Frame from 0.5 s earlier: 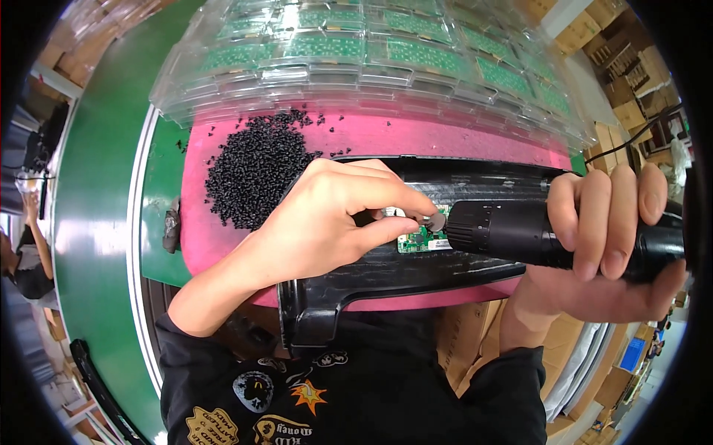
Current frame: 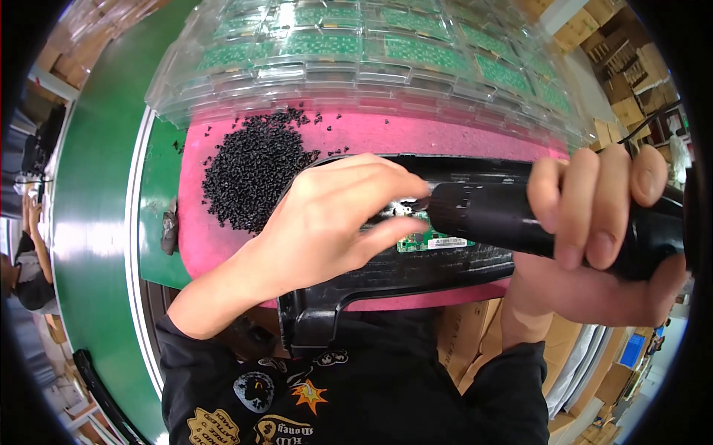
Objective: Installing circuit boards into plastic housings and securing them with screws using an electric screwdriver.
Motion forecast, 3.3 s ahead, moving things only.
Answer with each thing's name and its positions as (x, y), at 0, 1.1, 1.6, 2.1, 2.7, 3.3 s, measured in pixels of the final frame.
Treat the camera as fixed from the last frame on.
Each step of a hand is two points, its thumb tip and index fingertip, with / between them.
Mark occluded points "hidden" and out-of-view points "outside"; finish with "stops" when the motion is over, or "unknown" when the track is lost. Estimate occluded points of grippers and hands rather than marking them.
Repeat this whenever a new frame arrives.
black electric screwdriver: (551, 220) (528, 181) (529, 190) (533, 244) (580, 253) (593, 281)
left hand: (406, 213)/(417, 191) (391, 209)/(372, 203) (387, 209)/(382, 203) (403, 233)/(403, 216) (391, 211)/(398, 197) (389, 241)/(383, 224)
right hand: (673, 302)/(651, 185) (593, 183)/(509, 134) (537, 185)/(489, 127) (654, 337)/(626, 214) (519, 331)/(486, 214) (523, 346)/(518, 230)

